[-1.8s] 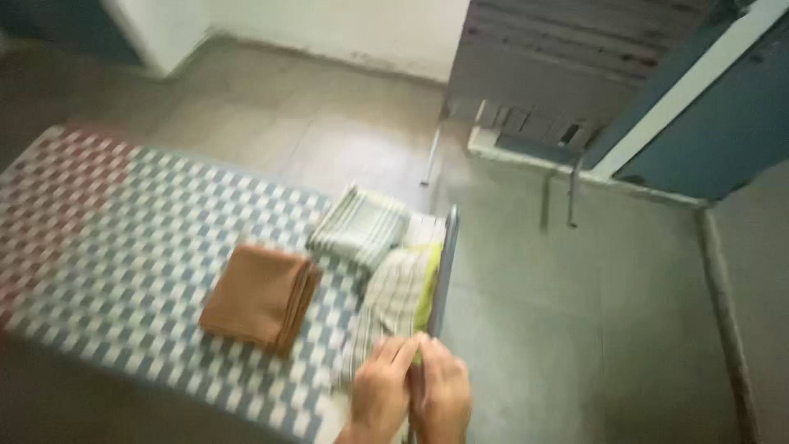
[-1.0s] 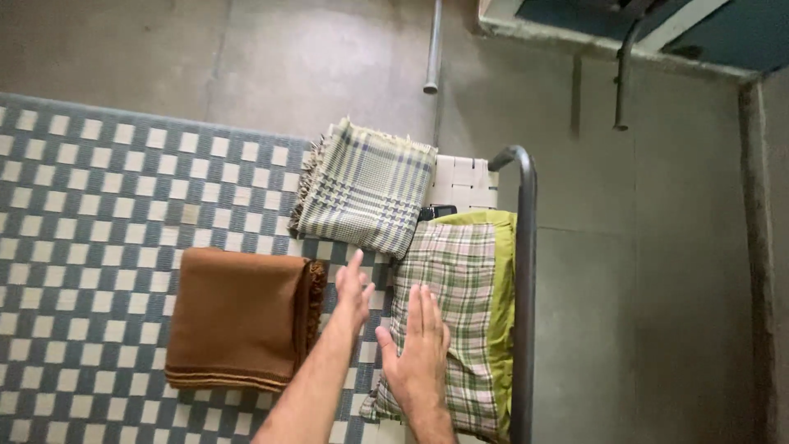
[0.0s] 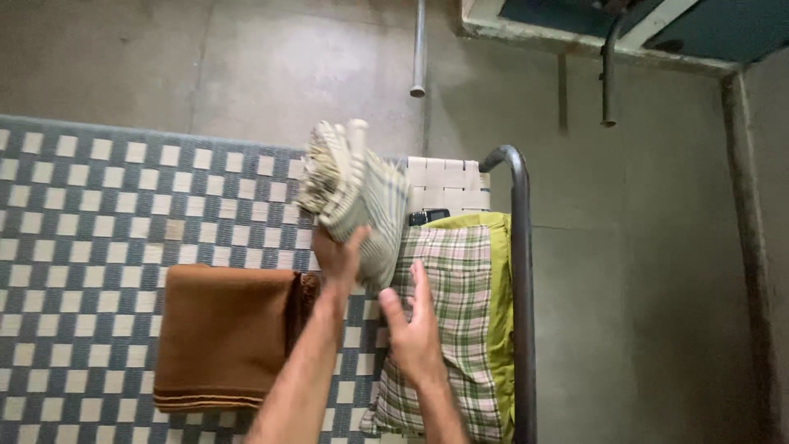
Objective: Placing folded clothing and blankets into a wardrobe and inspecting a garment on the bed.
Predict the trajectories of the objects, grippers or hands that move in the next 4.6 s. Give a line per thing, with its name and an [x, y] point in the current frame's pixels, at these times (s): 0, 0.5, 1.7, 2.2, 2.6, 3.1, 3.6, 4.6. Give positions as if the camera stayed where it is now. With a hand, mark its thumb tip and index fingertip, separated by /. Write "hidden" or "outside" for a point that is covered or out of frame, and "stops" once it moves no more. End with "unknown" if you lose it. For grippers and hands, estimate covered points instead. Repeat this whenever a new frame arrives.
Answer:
folded cream plaid fringed blanket: [355, 201] [456, 398] outside outside outside outside outside outside
left hand: [363, 227]/[343, 203] outside outside outside outside outside outside outside
right hand: [387, 292]/[419, 260] [590, 379]/[517, 336] outside outside outside outside outside outside

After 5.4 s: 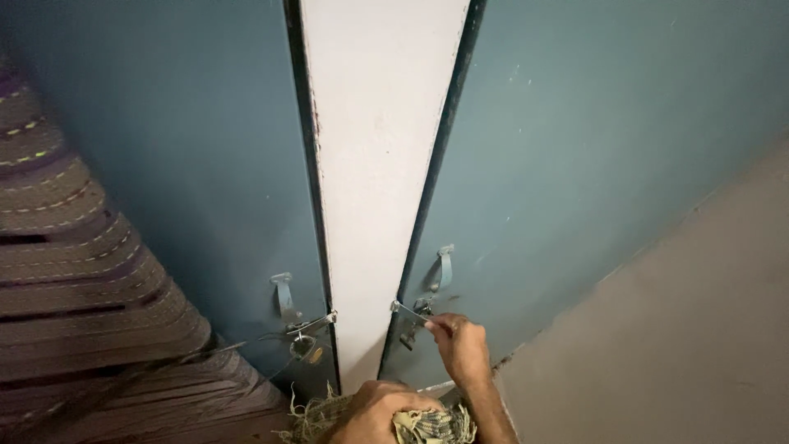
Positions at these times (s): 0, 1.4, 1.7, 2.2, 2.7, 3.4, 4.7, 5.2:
folded cream plaid fringed blanket: [425, 427] outside outside outside outside outside outside outside
teal wardrobe door: [567, 166] [591, 172] [627, 200] [723, 332] outside outside stops
metal latch hasp: [413, 313] [383, 326] stops
left hand: [430, 436]/[437, 408] outside outside outside outside outside outside outside
right hand: [429, 324]/[433, 321] [456, 334]/[464, 319] [491, 397]/[505, 376] outside outside outside outside outside

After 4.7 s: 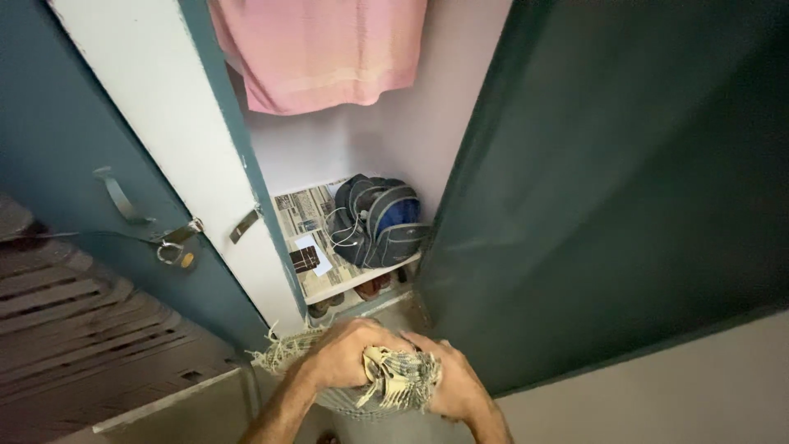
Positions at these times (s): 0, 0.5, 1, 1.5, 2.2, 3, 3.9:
folded cream plaid fringed blanket: [385, 382] [362, 342] [381, 314] [401, 253] [376, 198] [344, 176] [323, 165]
left hand: [390, 375]/[409, 352] [368, 317]/[379, 285] [341, 313]/[349, 337] [356, 275]/[357, 302] [357, 219]/[330, 227] [336, 212]/[311, 207] [323, 192]/[307, 181]
right hand: [404, 393]/[405, 331] [391, 366]/[393, 346] [409, 307]/[411, 304] [436, 244]/[454, 248] [410, 212]/[410, 177] [373, 182]/[361, 166] [342, 183]/[341, 166]

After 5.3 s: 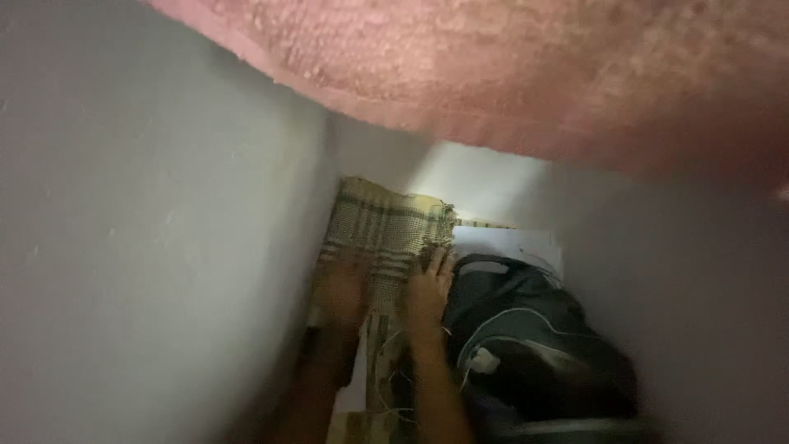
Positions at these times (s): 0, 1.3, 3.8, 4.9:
folded cream plaid fringed blanket: [385, 241] [376, 256] stops
black and blue backpack: [536, 348] [517, 395] [501, 430] [574, 413]
left hand: [365, 256]/[358, 243] [454, 348]/[452, 331] [440, 387]/[446, 344] [559, 422]/[551, 322]
right hand: [412, 286]/[419, 253] [571, 388]/[612, 349] outside outside

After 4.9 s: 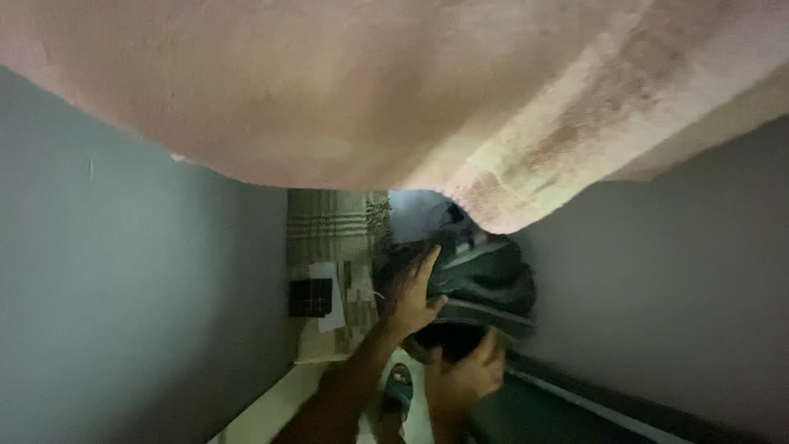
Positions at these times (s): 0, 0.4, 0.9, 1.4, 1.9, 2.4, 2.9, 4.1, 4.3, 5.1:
black and blue backpack: [469, 296] [449, 272] stops
left hand: [445, 297]/[434, 244] [394, 276]/[395, 252] [337, 275]/[334, 254] [337, 270]/[331, 250] [353, 321]/[347, 289] outside outside outside outside unknown
right hand: [441, 344]/[487, 333] [368, 291]/[361, 263] [339, 271]/[336, 246] [353, 266]/[349, 236] [357, 319]/[368, 281] outside/[364, 436] outside outside outside unknown

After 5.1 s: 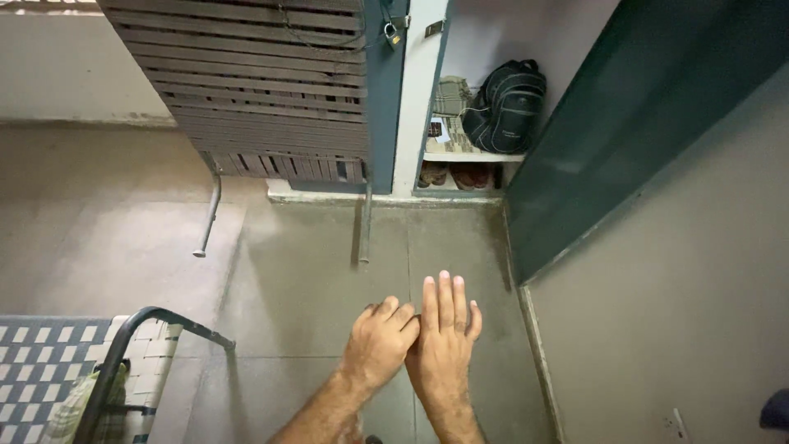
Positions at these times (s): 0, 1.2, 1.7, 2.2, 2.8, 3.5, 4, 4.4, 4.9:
left hand: [412, 336]/[414, 325] outside outside outside outside outside outside outside outside
right hand: [417, 319]/[430, 284] outside outside outside outside outside outside outside outside

